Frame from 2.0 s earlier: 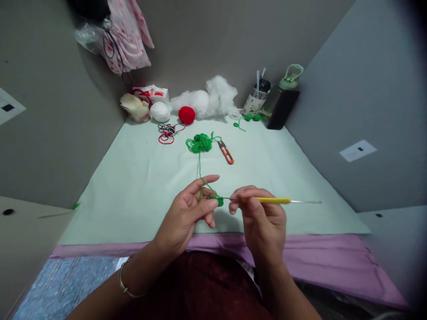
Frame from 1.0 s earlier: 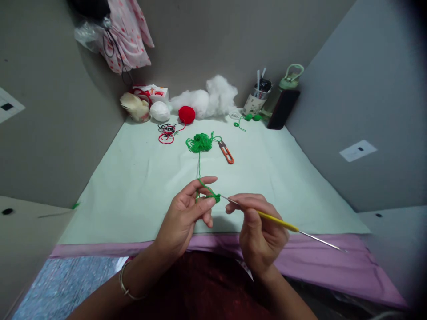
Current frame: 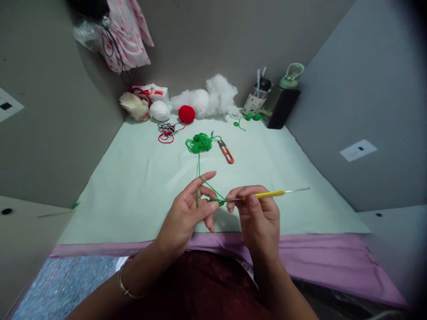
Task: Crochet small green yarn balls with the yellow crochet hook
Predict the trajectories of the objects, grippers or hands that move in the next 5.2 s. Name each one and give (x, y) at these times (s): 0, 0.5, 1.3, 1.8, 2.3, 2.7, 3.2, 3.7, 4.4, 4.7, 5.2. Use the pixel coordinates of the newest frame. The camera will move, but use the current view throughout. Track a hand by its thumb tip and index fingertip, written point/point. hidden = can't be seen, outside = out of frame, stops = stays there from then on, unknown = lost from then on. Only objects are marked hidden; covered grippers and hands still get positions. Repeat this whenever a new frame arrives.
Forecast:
yellow crochet hook: (265, 195) (275, 215) (266, 206) (256, 200) (265, 191) (240, 244) (242, 234) (260, 193) (259, 234) (272, 212) (254, 223)
small green crochet piece: (220, 203) (215, 200) (219, 199) (219, 199) (217, 201) (218, 200) (216, 196) (218, 198) (211, 196) (211, 194) (218, 202)
left hand: (223, 201)/(215, 173) (218, 203)/(217, 178) (224, 199)/(218, 176) (222, 195)/(218, 176) (220, 200)/(218, 179) (224, 200)/(219, 176) (224, 194)/(221, 175) (220, 194)/(221, 178) (219, 198)/(214, 177) (218, 194)/(217, 178) (219, 193)/(219, 179)
right hand: (248, 192)/(239, 196) (242, 206)/(232, 205) (236, 198)/(228, 197) (236, 194)/(228, 196) (247, 190)/(235, 195) (225, 210)/(216, 203) (226, 204)/(219, 197) (237, 190)/(228, 191) (228, 211)/(215, 205) (238, 202)/(227, 197) (230, 204)/(221, 198)

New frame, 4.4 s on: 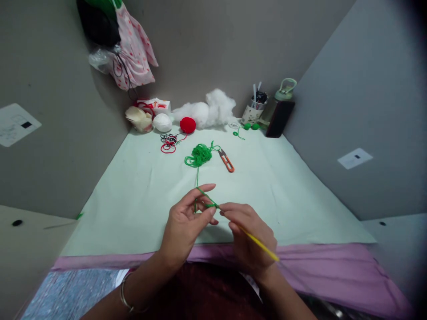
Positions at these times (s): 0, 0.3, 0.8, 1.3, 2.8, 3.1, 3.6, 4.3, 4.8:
yellow crochet hook: (260, 244) (272, 222) (255, 233) (257, 201) (258, 211) (258, 200) (236, 254) (238, 248) (259, 203)
small green crochet piece: (213, 206) (213, 204) (219, 212) (219, 210) (219, 209) (219, 210) hidden hidden (219, 210)
left hand: (220, 208)/(215, 187) (219, 204)/(219, 188) (220, 203)/(220, 189) (221, 206)/(221, 190) (222, 207)/(218, 188) (219, 208)/(219, 190) (223, 210)/(214, 187) (221, 207)/(221, 190) (224, 210)/(223, 191)
right hand: (229, 221)/(217, 215) (239, 212)/(228, 207) (231, 214)/(222, 208) (242, 199)/(232, 202) (236, 204)/(229, 205) (246, 198)/(235, 203) (223, 223)/(212, 213) (226, 216)/(216, 210) (242, 201)/(231, 202)

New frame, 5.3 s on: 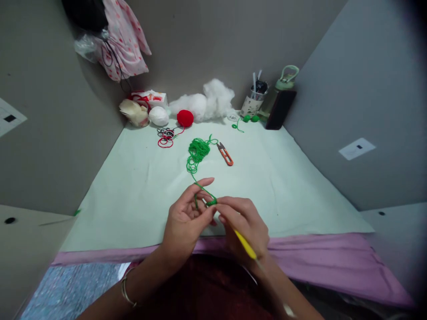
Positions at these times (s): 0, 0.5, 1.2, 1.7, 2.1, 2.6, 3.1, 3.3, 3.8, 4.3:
yellow crochet hook: (247, 247) (261, 207) (261, 199) (262, 195) (271, 232) (271, 211) (259, 227) (259, 202) (262, 195) (276, 221)
left hand: (223, 204)/(213, 179) (223, 203)/(221, 183) (223, 203)/(215, 178) (222, 204)/(214, 177) (218, 202)/(209, 177) (216, 199)/(216, 182) (219, 199)/(221, 186) (219, 201)/(219, 186) (221, 204)/(220, 188) (217, 203)/(217, 188)
right hand: (223, 217)/(213, 208) (233, 200)/(223, 198) (236, 197)/(228, 196) (244, 195)/(235, 197) (234, 214)/(222, 210) (238, 204)/(229, 200) (230, 208)/(222, 201) (236, 198)/(229, 198) (245, 195)/(234, 198) (239, 212)/(229, 207)

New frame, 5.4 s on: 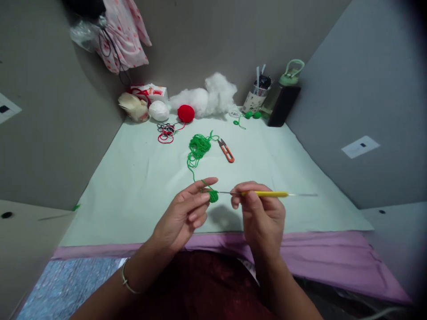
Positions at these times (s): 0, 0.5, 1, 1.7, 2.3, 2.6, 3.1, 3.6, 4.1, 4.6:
yellow crochet hook: (267, 194) (263, 191) (270, 216) (265, 191) (262, 193) (254, 196) (261, 188) (245, 240) (267, 202) (256, 207)
small green crochet piece: (213, 196) (218, 203) (215, 197) (215, 196) (216, 202) (219, 203) (219, 201) (216, 198) (211, 199) (218, 203)
left hand: (217, 197)/(220, 183) (220, 201)/(219, 184) (218, 195)/(219, 181) (217, 194)/(218, 180) (220, 199)/(223, 179) (224, 203)/(224, 184) (220, 200)/(220, 184) (218, 197)/(217, 178) (215, 196)/(214, 177) (223, 201)/(222, 181)
right hand: (242, 192)/(235, 191) (244, 191)/(234, 194) (234, 202)/(225, 196) (244, 190)/(233, 191) (242, 189)/(232, 191) (236, 192)/(228, 195) (248, 188)/(236, 194) (225, 210)/(214, 203) (242, 195)/(234, 196) (230, 199)/(223, 198)

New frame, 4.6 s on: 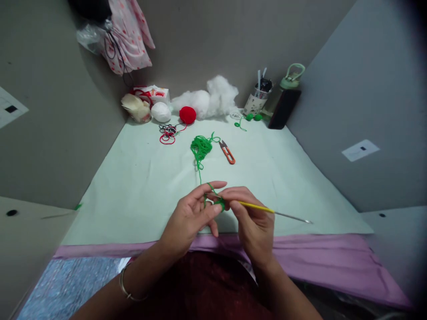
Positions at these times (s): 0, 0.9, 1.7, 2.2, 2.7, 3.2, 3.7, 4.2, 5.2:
yellow crochet hook: (258, 208) (258, 190) (270, 203) (264, 202) (263, 194) (265, 191) (276, 218) (240, 237) (264, 196)
small green crochet piece: (220, 204) (219, 201) (215, 198) (221, 199) (217, 196) (218, 201) stops
left hand: (225, 202)/(225, 182) (221, 199)/(219, 181) (218, 195)/(217, 178) (225, 199)/(221, 177) (220, 193)/(218, 178) (221, 199)/(220, 181) stops
right hand: (233, 200)/(226, 199) (246, 188)/(234, 194) (244, 199)/(234, 197) (237, 195)/(228, 194) (243, 191)/(235, 192) (248, 191)/(236, 194) (241, 204)/(230, 198) (227, 206)/(219, 198) (241, 194)/(233, 193)

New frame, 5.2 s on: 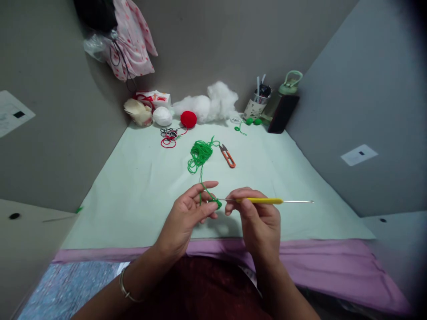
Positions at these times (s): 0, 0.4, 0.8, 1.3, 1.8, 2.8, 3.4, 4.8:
yellow crochet hook: (264, 201) (268, 208) (244, 255) (259, 246) (252, 255) (259, 201) (276, 232) (255, 228)
right hand: (241, 198)/(233, 197) (241, 201)/(232, 201) (222, 221)/(216, 210) (229, 218)/(221, 209) (227, 221)/(218, 214) (239, 198)/(232, 199) (237, 217)/(226, 212) (230, 207)/(223, 201)

